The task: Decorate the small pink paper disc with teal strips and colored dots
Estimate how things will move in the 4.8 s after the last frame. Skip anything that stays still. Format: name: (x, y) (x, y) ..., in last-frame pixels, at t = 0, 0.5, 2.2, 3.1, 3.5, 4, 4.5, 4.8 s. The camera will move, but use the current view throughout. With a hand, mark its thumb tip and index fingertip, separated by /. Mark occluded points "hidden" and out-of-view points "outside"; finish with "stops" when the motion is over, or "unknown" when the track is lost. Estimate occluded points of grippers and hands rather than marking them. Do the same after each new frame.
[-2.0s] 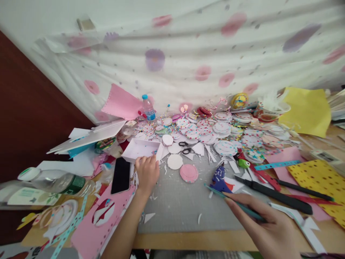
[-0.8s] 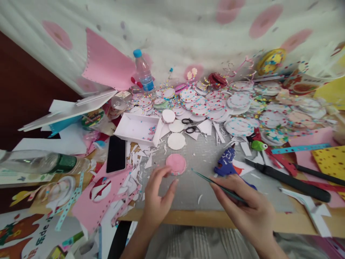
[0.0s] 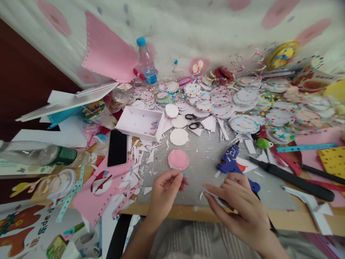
teal tweezers: (221, 199) (215, 191) (177, 186) (182, 185) stops
blue hot glue gun: (233, 165) (233, 165) (272, 183) (224, 175) stops
left hand: (183, 174)/(186, 179) (184, 181)/(188, 187) (180, 170)/(181, 179) (185, 177)/(185, 187) stops
right hand: (209, 193)/(203, 189) (208, 190)/(204, 186) (235, 182)/(241, 174) (216, 180)/(214, 172) (216, 180)/(215, 173) (216, 180)/(215, 175) (216, 181)/(216, 176) (216, 179)/(218, 178)

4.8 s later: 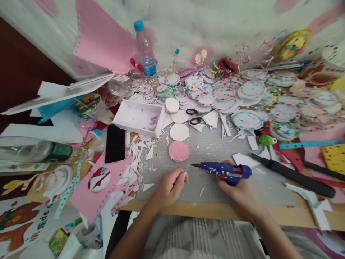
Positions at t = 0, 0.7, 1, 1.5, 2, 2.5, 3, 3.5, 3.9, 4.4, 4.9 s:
teal tweezers: (182, 182) (183, 186) (186, 188) (187, 187) (202, 182) (206, 172) (204, 171) (202, 172) stops
blue hot glue gun: (225, 170) (234, 157) stops
left hand: (184, 173)/(185, 185) (184, 173)/(187, 181) (186, 172)/(188, 181) (187, 170)/(183, 184) (178, 173)/(181, 165) (175, 163)/(193, 142) (177, 161)/(188, 145) stops
right hand: (217, 177)/(220, 176) (237, 168)/(243, 155) (197, 192)/(196, 195) (187, 185)/(186, 190) (197, 179)/(201, 188) (200, 167)/(207, 174) (200, 166)/(206, 172) (197, 168)/(202, 173) stops

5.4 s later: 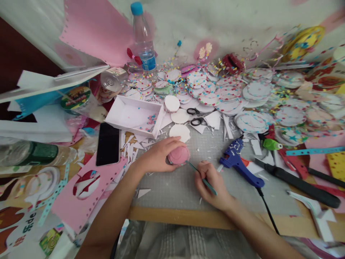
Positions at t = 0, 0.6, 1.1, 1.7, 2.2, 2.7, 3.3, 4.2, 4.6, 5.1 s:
teal tweezers: (203, 178) (215, 180) (220, 182) (236, 193) (188, 141) (153, 131) (150, 133) (174, 129) (241, 148) (238, 170)
shallow white box of beads: (135, 117) (135, 117) (135, 117) (135, 117) (137, 126) (130, 128) (130, 128) (133, 127) (133, 123) (135, 123)
left hand: (176, 165)/(188, 148) (192, 186)/(205, 163) unknown
right hand: (198, 174)/(203, 181) (208, 172)/(214, 180) (213, 174)/(219, 181) (224, 186)/(223, 178) (177, 147)/(172, 142) (148, 134)/(138, 132) (142, 135)/(134, 132) (167, 132)/(172, 125) (232, 148)/(241, 142) (229, 171)/(239, 169)

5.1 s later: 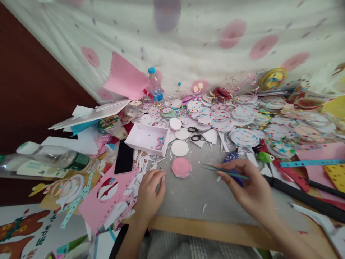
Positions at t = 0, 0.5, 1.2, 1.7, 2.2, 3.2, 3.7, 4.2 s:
teal tweezers: (225, 171) (190, 177) (179, 164) (211, 186) (231, 188) (192, 196) (176, 207) (181, 209)
left hand: (162, 177)/(167, 173) (153, 176)/(150, 197) (151, 175)/(151, 195) (182, 181)/(185, 178) (195, 182)/(199, 184) (188, 184)/(192, 198) (175, 183)/(177, 196) (177, 184)/(183, 194)
right hand: (219, 173)/(226, 170) (183, 174)/(182, 174) (175, 163)/(173, 163) (207, 187)/(214, 189) (227, 187)/(235, 188) (204, 208)/(195, 212) (210, 226)/(186, 223) unknown

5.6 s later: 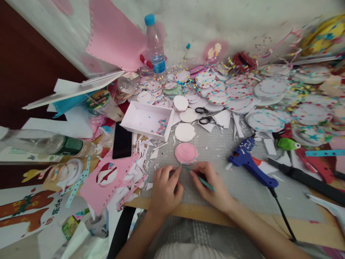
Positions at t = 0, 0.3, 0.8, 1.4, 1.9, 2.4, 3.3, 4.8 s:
teal tweezers: (199, 178) (199, 178) (199, 177) (199, 178) (212, 187) (246, 208) (198, 200) (193, 210)
left hand: (176, 181)/(183, 167) (176, 181)/(183, 167) (175, 181)/(182, 167) (175, 181)/(182, 167) (178, 182)/(185, 168) (181, 170)/(185, 159) (196, 180)/(198, 195) (201, 193)/(198, 214)
right hand: (193, 174)/(195, 172) (193, 174)/(194, 172) (193, 173)/(194, 172) (193, 173)/(194, 173) (206, 183)/(207, 182) (233, 195)/(241, 215) (211, 206)/(200, 208) (208, 183)/(207, 191)

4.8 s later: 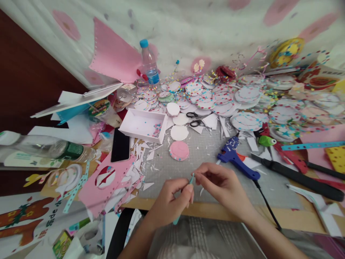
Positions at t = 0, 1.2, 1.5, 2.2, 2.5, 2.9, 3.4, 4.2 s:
teal tweezers: (184, 200) (177, 184) (177, 186) (178, 185) (178, 185) (178, 185) (177, 185) (182, 186)
blue hot glue gun: (234, 158) (258, 160) (231, 162) (215, 163) (215, 163) (214, 164) (215, 164) (227, 152)
left hand: (191, 185)/(188, 204) (180, 169)/(181, 185) (181, 172)/(180, 189) (182, 171)/(181, 190) (182, 171)/(180, 190) (182, 171)/(180, 189) (181, 172)/(180, 190) (182, 168)/(186, 184)
right hand: (195, 174)/(196, 182) (251, 173)/(251, 162) (216, 166)/(220, 165) (211, 169)/(209, 161) (211, 169)/(209, 160) (211, 169)/(208, 161) (210, 169)/(209, 163) (209, 183)/(211, 178)

